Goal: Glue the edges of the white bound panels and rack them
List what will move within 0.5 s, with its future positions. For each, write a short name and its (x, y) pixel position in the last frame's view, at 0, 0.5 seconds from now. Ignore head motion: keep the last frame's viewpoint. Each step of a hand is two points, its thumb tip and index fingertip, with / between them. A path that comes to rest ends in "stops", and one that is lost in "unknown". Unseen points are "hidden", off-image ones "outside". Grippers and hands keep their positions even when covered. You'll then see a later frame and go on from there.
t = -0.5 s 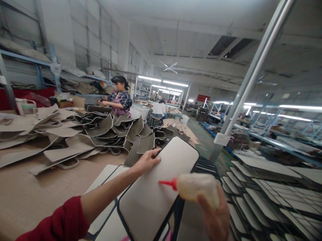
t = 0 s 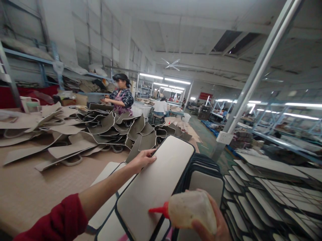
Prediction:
white panel with dark bound edge: (155, 186) (147, 187)
glue squeeze bottle with red nozzle: (189, 210) (251, 202)
left hand: (161, 159)/(161, 151) (154, 161)/(152, 152)
right hand: (205, 201)/(209, 184) (253, 211)/(250, 190)

